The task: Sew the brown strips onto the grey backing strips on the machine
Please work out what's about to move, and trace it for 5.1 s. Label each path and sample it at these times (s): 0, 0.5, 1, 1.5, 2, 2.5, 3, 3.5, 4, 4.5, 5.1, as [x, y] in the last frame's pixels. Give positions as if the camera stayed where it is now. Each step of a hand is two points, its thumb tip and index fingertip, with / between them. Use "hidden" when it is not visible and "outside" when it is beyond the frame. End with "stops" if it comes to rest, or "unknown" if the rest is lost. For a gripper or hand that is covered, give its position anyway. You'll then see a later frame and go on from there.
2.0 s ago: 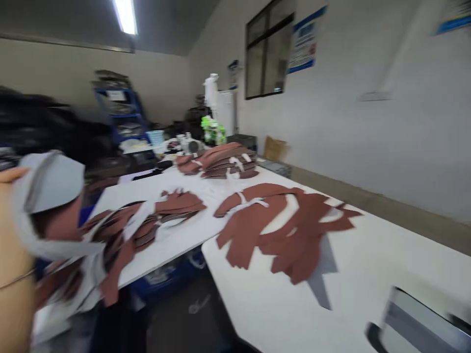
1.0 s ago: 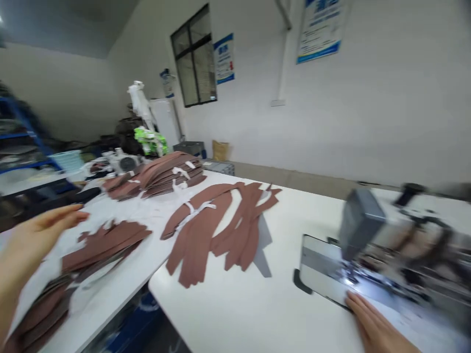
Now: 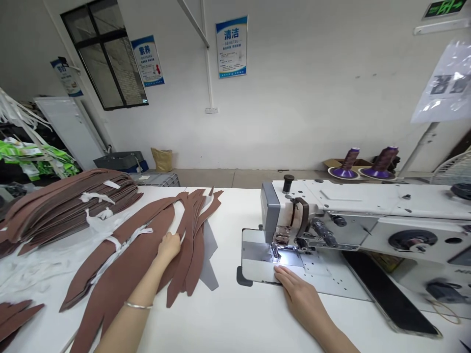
narrow brown strip: [187, 231] [212, 237] [248, 271] [252, 278] [260, 315] [262, 330] [281, 335] [285, 327] [282, 319] [283, 318] [286, 321]
wide grey-backed brown strip: [129, 270] [129, 270] [142, 272] [151, 235] [226, 304] [221, 311] [250, 329] [255, 321] [252, 320] [253, 321] [256, 328]
left hand: [181, 241]/[177, 239] [204, 279]/[217, 258] [163, 242]/[160, 233] [148, 232]/[152, 226] [224, 301]/[230, 273] [248, 272]/[257, 258] [266, 277]/[267, 262] [268, 275]/[272, 257] [266, 278]/[273, 260] stops
right hand: [289, 284]/[273, 275] [261, 286]/[242, 271] [260, 292]/[243, 277] [265, 295]/[247, 281] [260, 297]/[248, 281] [262, 313]/[254, 293] [274, 297]/[269, 285] [280, 301]/[275, 288] [279, 302]/[275, 289] [280, 299]/[275, 285] [283, 297]/[275, 286]

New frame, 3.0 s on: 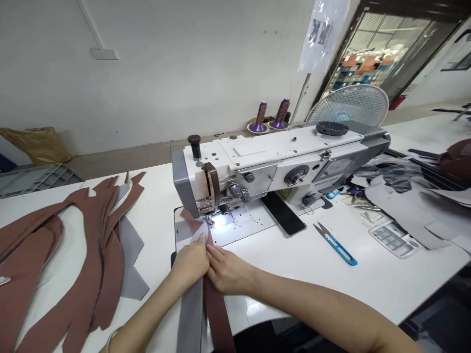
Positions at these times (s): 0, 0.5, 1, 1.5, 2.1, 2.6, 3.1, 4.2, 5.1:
narrow brown strip: [215, 302] [216, 295] [214, 290] [215, 289] [218, 292] [218, 294] [218, 295] [217, 288] [208, 290]
wide grey-backed brown strip: [191, 309] [196, 297] [193, 297] [194, 297] [196, 302] [197, 306] [198, 302] [200, 295] [191, 296]
left hand: [201, 252]/[203, 234] [203, 249]/[207, 227] [202, 251]/[208, 229] [202, 250]/[209, 229] [204, 250]/[209, 230] [205, 251]/[210, 232] [206, 249]/[211, 232] [205, 244]/[213, 231] [206, 243]/[212, 231]
right hand: [208, 268]/[204, 259] [214, 268]/[209, 259] [214, 270]/[209, 259] [214, 266]/[209, 256] [216, 264]/[209, 256] [216, 261]/[210, 254] [216, 263]/[211, 255] [215, 258]/[211, 251] [213, 269]/[208, 256]

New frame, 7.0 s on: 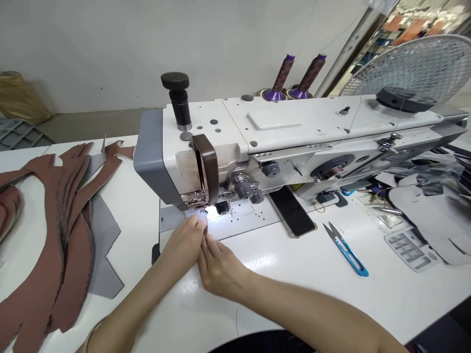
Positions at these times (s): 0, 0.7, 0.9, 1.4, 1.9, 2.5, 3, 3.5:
narrow brown strip: [205, 229] [202, 226] [202, 226] [203, 222] [201, 219] stops
left hand: [195, 234]/[203, 237] [194, 225]/[199, 231] [195, 225]/[200, 229] [198, 222]/[202, 219] [193, 223]/[199, 217] [190, 219]/[194, 219] stops
right hand: [206, 255]/[198, 244] [208, 245]/[200, 233] [209, 246]/[201, 234] [207, 240]/[200, 231] [208, 236]/[200, 225] stops

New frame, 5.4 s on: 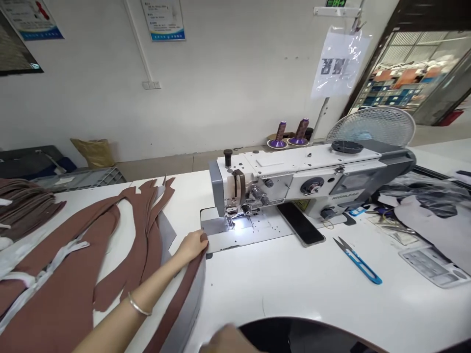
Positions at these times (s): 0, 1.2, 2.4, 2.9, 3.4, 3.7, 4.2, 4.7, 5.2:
narrow brown strip: [180, 294] [203, 274] hidden hidden hidden [205, 276] [198, 302] [201, 312] [230, 281]
wide grey-backed brown strip: [193, 306] [212, 252] hidden hidden hidden [215, 250] [210, 319] [214, 317] [245, 296]
curved grey-backed brown strip: [52, 247] [52, 247] [52, 247] [52, 247] [33, 256] [29, 253] [138, 274] [150, 288] [202, 283]
white fabric tie: [18, 278] outside outside outside hidden hidden hidden hidden hidden
left hand: [205, 239]/[206, 241] [36, 273]/[33, 268] outside outside [30, 264]/[23, 258] [41, 257]/[37, 259] [111, 279]/[133, 266] [207, 267]/[221, 252] [216, 249]/[223, 234]
right hand: outside [213, 276]/[210, 277] unknown

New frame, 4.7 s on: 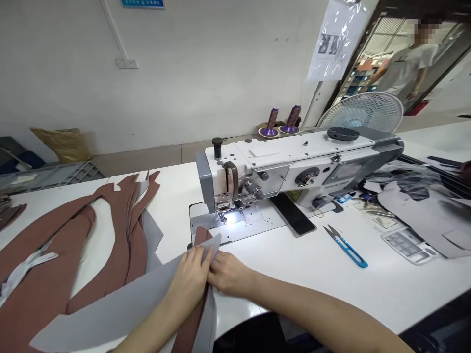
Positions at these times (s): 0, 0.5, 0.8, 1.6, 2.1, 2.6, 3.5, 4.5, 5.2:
narrow brown strip: [193, 319] [223, 281] [226, 279] [229, 275] [229, 279] [222, 284] [220, 280] [213, 281] [217, 276]
wide grey-backed brown strip: [208, 322] [239, 296] [243, 292] [246, 288] [246, 291] [238, 295] [234, 285] [228, 290] [228, 288]
curved grey-backed brown strip: [132, 302] [205, 272] [199, 254] [194, 246] [195, 247] [207, 245] [199, 253] [208, 267] [213, 265]
left hand: [198, 268]/[213, 251] [208, 247]/[215, 230] [209, 244]/[220, 230] [215, 236]/[222, 226] [218, 234]/[223, 225] [222, 238]/[225, 232] [222, 238]/[226, 230] stops
right hand: [207, 271]/[207, 272] [224, 249]/[222, 248] [223, 246]/[222, 249] [226, 239]/[225, 244] [229, 240]/[229, 243] [230, 245]/[229, 244] [227, 251]/[226, 249] [228, 248]/[228, 247] [227, 244]/[223, 240]

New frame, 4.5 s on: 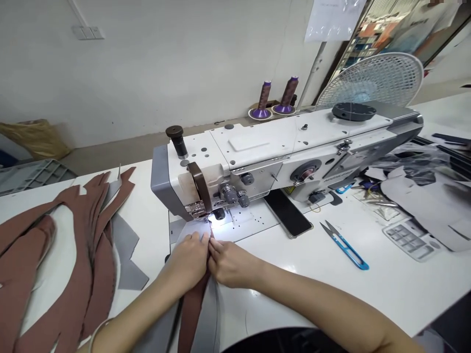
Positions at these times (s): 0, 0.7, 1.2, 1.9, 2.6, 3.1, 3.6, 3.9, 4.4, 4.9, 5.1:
narrow brown strip: [193, 304] [198, 297] [199, 296] [198, 297] [202, 289] [209, 285] [210, 269] [210, 250] [209, 248] [204, 267] [204, 265]
wide grey-backed brown strip: [210, 314] [210, 312] [209, 313] [206, 316] [200, 316] [230, 311] [232, 295] [227, 293] [220, 284] hidden hidden
curved grey-backed brown strip: [168, 319] [178, 313] [177, 315] [178, 305] [180, 301] [179, 306] [185, 291] [188, 280] [198, 232] [202, 227] [202, 226]
left hand: [200, 249]/[208, 237] [203, 246]/[209, 233] [203, 246]/[210, 234] [203, 247]/[211, 233] [203, 247]/[210, 231] [203, 246]/[210, 230] [204, 246]/[212, 235] [202, 246]/[211, 233] [203, 244]/[211, 235] [201, 239]/[209, 228] [199, 239]/[208, 229]
right hand: [211, 261]/[212, 258] [210, 255]/[206, 249] [210, 254]/[207, 250] [210, 257]/[209, 254] [209, 257]/[208, 253] [209, 256]/[209, 254] [207, 255]/[209, 252] [209, 253]/[209, 253] [209, 253]/[207, 250] [206, 250]/[204, 243] [208, 251]/[206, 246]

